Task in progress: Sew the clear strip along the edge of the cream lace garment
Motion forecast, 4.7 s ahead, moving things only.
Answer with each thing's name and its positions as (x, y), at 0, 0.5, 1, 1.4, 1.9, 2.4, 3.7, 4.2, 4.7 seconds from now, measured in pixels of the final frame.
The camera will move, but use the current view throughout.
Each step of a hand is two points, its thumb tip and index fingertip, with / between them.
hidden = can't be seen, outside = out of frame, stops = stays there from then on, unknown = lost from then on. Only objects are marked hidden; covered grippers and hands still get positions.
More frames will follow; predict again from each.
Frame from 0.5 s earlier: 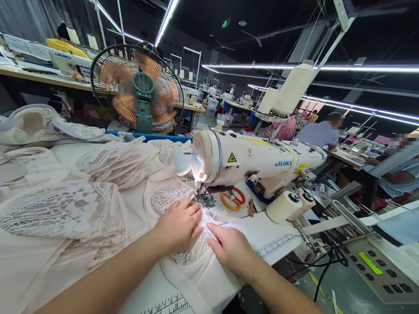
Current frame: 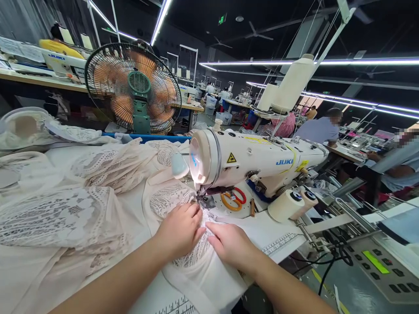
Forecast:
cream lace garment: (194, 250) (196, 247) (195, 245) (193, 236) (190, 225) (188, 218) (186, 202) (185, 194) (184, 189)
left hand: (201, 227)/(201, 216) (201, 223)/(199, 213) (198, 222)/(195, 216) (188, 217)/(188, 211) (175, 230)/(181, 196) (173, 213)/(176, 185) (207, 266)/(215, 243) (196, 245)/(205, 237) (194, 232)/(202, 228)
right hand: (210, 238)/(205, 231) (209, 235)/(206, 231) (210, 233)/(206, 228) (215, 236)/(206, 231) (213, 227)/(203, 217) (216, 235)/(202, 214) (231, 257)/(225, 257) (222, 242)/(213, 241) (214, 231)/(208, 227)

